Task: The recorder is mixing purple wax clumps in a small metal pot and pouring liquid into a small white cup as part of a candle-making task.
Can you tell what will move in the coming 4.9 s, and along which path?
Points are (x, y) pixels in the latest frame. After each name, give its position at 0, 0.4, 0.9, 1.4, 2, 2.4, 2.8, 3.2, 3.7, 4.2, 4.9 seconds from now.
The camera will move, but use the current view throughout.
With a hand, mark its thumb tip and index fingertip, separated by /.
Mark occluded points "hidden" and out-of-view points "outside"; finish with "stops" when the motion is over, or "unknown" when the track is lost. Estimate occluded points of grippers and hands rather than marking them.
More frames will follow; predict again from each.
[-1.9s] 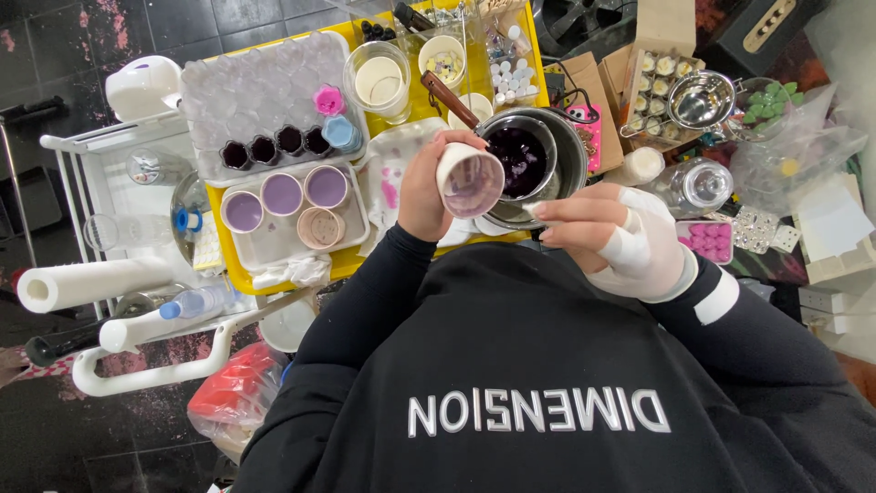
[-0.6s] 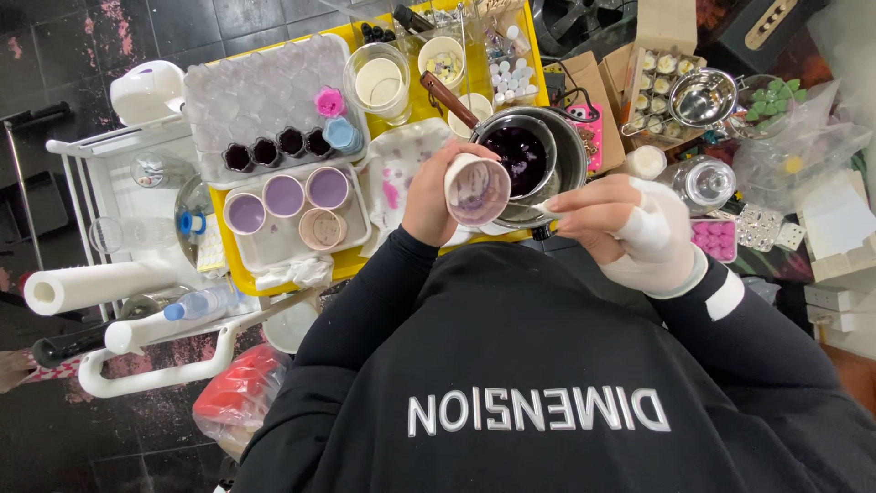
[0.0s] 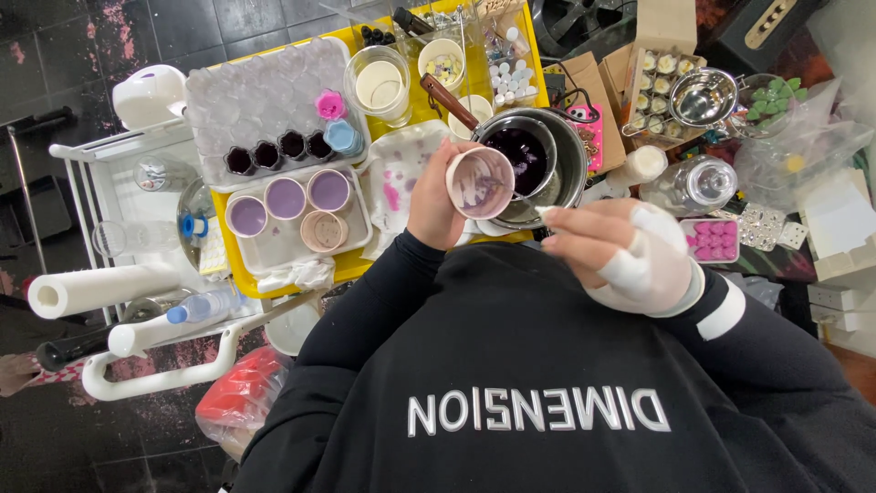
white paper cup with purple wax residue: (479, 182) (472, 194) (470, 202) (483, 196) (479, 187) (490, 191) (488, 184) (492, 185) (494, 181) (490, 183) (501, 165)
white-handled metal spoon: (542, 212) (528, 232) (529, 211) (553, 192) (550, 185) (559, 194) (593, 180) (595, 182) (591, 191) (575, 190) (590, 191)
left hand: (445, 143)/(479, 150) (437, 141)/(486, 159) (439, 145)/(489, 168) (449, 150)/(487, 165) (438, 151)/(479, 151) (452, 151)/(491, 155) (447, 143)/(489, 153) (459, 151)/(489, 158) (464, 151)/(488, 155) (457, 153)/(484, 155) (472, 136)/(494, 134)
right hand: (572, 243)/(552, 239) (561, 251)/(545, 258) (545, 225)/(554, 220) (567, 208)/(573, 205) (599, 163)/(598, 159) (589, 199)/(598, 192) (636, 194)/(650, 186) (619, 194)/(634, 191) (639, 195)/(647, 187) (610, 206)/(624, 199) (632, 203)/(634, 196)

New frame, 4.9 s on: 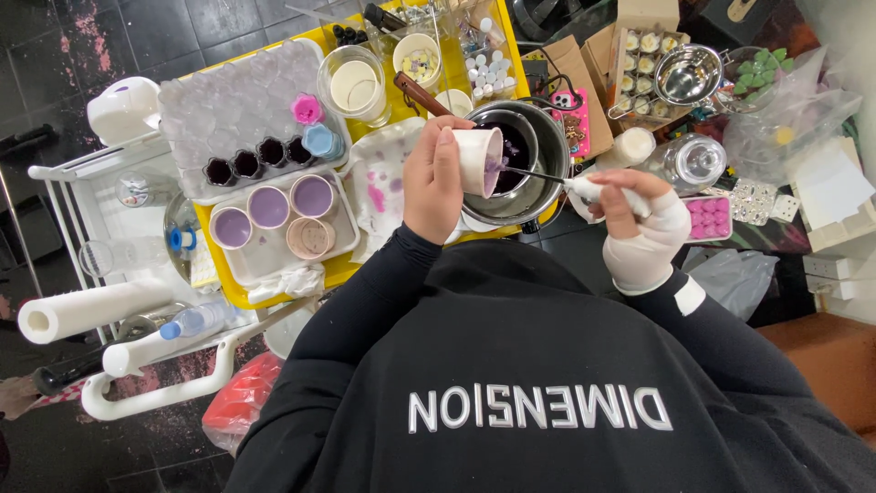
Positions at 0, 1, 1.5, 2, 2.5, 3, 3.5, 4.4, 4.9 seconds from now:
white paper cup with purple wax residue: (476, 162) (438, 151) (426, 211) (423, 212) (420, 215) (428, 217) (440, 216) stops
white-handled metal spoon: (568, 182) (574, 162) (539, 161) (528, 158) (539, 152) (544, 157) (542, 162) (546, 147) (543, 164)
left hand: (445, 134)/(468, 130) (403, 150)/(413, 122) (380, 195)/(413, 183) (382, 197)/(410, 182) (380, 194)/(413, 186) (390, 193)/(419, 187) (404, 191)/(434, 185) stops
right hand: (610, 192)/(612, 184) (628, 152)/(630, 144) (552, 148)/(554, 143) (543, 153)/(544, 141) (552, 153)/(551, 143) (563, 150)/(557, 141) (564, 168)/(552, 155) (576, 144)/(573, 128) (569, 171)/(562, 161)

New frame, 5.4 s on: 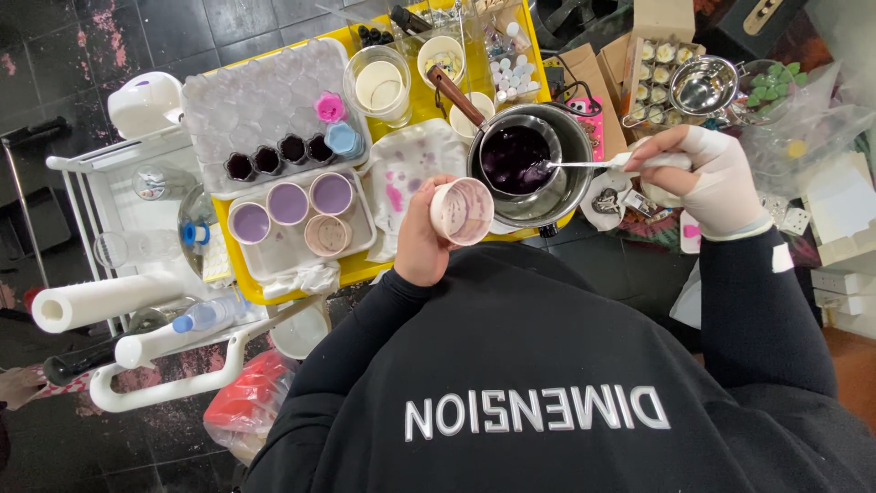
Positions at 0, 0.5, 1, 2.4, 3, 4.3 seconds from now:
white-handled metal spoon: (610, 163) (588, 144) (571, 145) (556, 157) (566, 143) (586, 142)
right hand: (647, 173)/(642, 157) (626, 141)/(623, 129) (598, 144)/(593, 131) (568, 143)/(570, 128) (577, 135)/(581, 121) (616, 132)/(621, 120)

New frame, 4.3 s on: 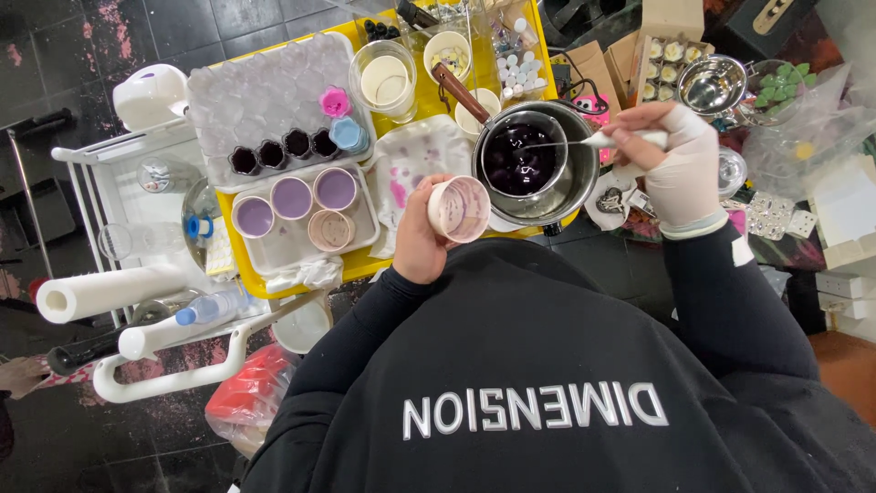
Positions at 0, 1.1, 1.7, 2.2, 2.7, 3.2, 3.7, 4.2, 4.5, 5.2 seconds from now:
white paper cup with purple wax residue: (458, 208) (494, 156) (492, 186) (488, 204) (482, 201) (484, 204) (484, 205) (476, 195) stops
white-handled metal spoon: (589, 141) (623, 139) (550, 203) (568, 202) (569, 209) (563, 211) (565, 188) (569, 179) (564, 192) (555, 193)
left hand: (425, 184)/(453, 179) (454, 136)/(486, 133) (457, 148)/(513, 178) (468, 163)/(506, 192) (458, 162)/(488, 186) (456, 167)/(477, 190) (456, 165)/(477, 188) (441, 160)/(468, 175) (430, 167)/(463, 171) (429, 170)/(462, 168)
right hand: (619, 131)/(624, 120) (697, 128)/(709, 121) (582, 250)/(598, 220) (586, 224)/(599, 212) (587, 222)/(606, 215) (590, 213)/(609, 213) (596, 199)/(616, 196) (612, 176)/(623, 179) (621, 178)/(621, 181) (590, 201)/(609, 196)

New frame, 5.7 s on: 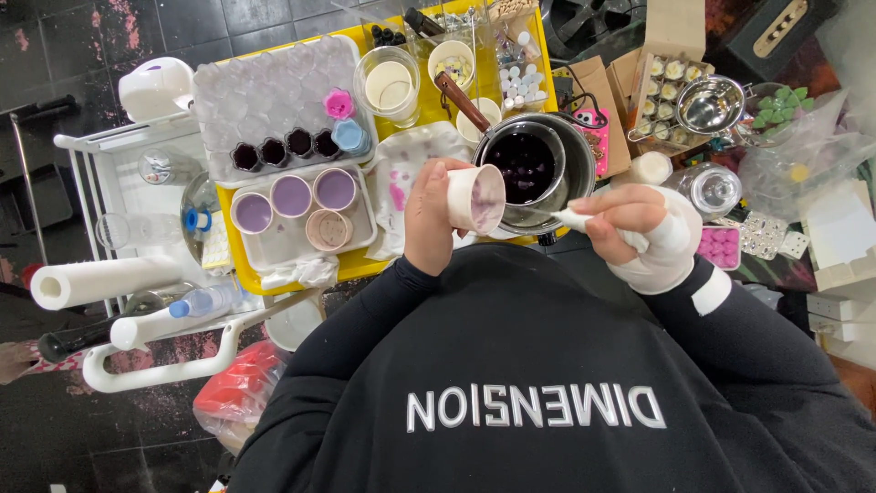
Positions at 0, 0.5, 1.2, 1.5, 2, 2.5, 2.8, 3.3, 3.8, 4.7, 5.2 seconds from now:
white paper cup with purple wax residue: (476, 199) (480, 203) (478, 200) (471, 201) (463, 202) (451, 199) (453, 199) (453, 204) (456, 195) (473, 198) (469, 197)
white-handled metal spoon: (556, 215) (549, 217) (559, 201) (570, 200) (563, 202) (563, 210) (562, 202) (554, 213) (562, 212) (551, 207) (565, 207)
left hand: (435, 169)/(468, 172) (436, 174)/(469, 170) (439, 189)/(464, 165) (428, 194)/(455, 164) (423, 210)/(443, 172) (419, 211)/(420, 182) (423, 215)/(420, 185) (428, 220)/(425, 191) (425, 200)/(429, 171) (435, 169)/(458, 170) (431, 167)/(454, 169)
right hand: (587, 218)/(608, 218) (581, 221)/(601, 222) (618, 162)/(619, 173) (613, 210)/(632, 210) (610, 206)/(618, 207) (616, 209)/(623, 212) (620, 193)/(627, 195) (614, 195)/(614, 199) (616, 204)/(628, 206) (584, 200)/(602, 204) (613, 190)/(625, 194)

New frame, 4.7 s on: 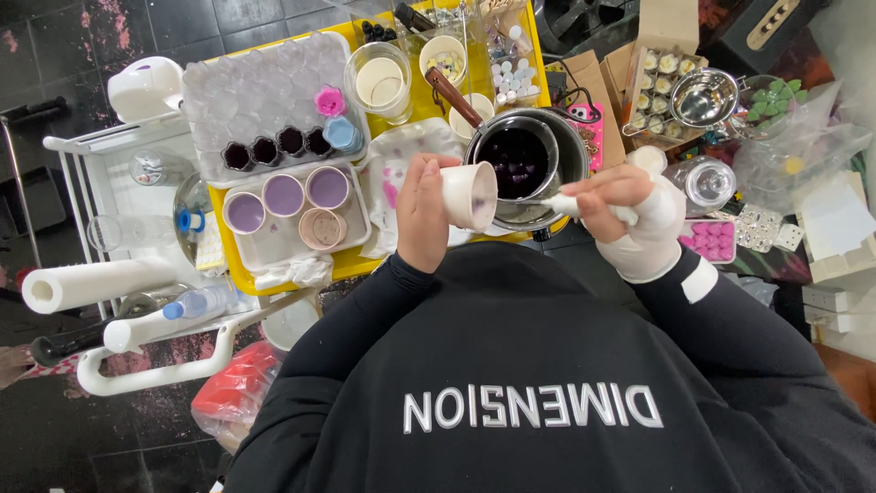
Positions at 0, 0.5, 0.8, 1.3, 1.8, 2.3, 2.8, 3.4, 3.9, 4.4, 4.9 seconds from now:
white paper cup with purple wax residue: (468, 194) (464, 194) (467, 192) (465, 182) (455, 189) (450, 191) (448, 175) (462, 185) (458, 194) stops
white-handled metal spoon: (546, 203) (560, 203) (556, 203) (562, 187) (555, 191) (554, 201) (563, 185) (531, 203) (540, 205) (550, 207) (562, 184)
left hand: (429, 165)/(453, 167) (425, 164)/(449, 166) (427, 161)/(456, 161) (430, 167)/(450, 147) (434, 192)/(442, 165) (424, 200)/(432, 169) (401, 187)/(431, 142) (425, 174)/(447, 163) (427, 185)/(449, 159) (425, 181)/(443, 157) (423, 187)/(440, 169)
right hand: (578, 196)/(596, 199) (608, 185)/(619, 189) (597, 188)/(607, 194) (603, 194)/(616, 193) (606, 186)/(610, 193) (614, 181)/(611, 181) (620, 183)/(625, 186) (554, 209)/(573, 215) (586, 203)/(593, 202) (609, 199)/(613, 196) (619, 187)/(626, 182)

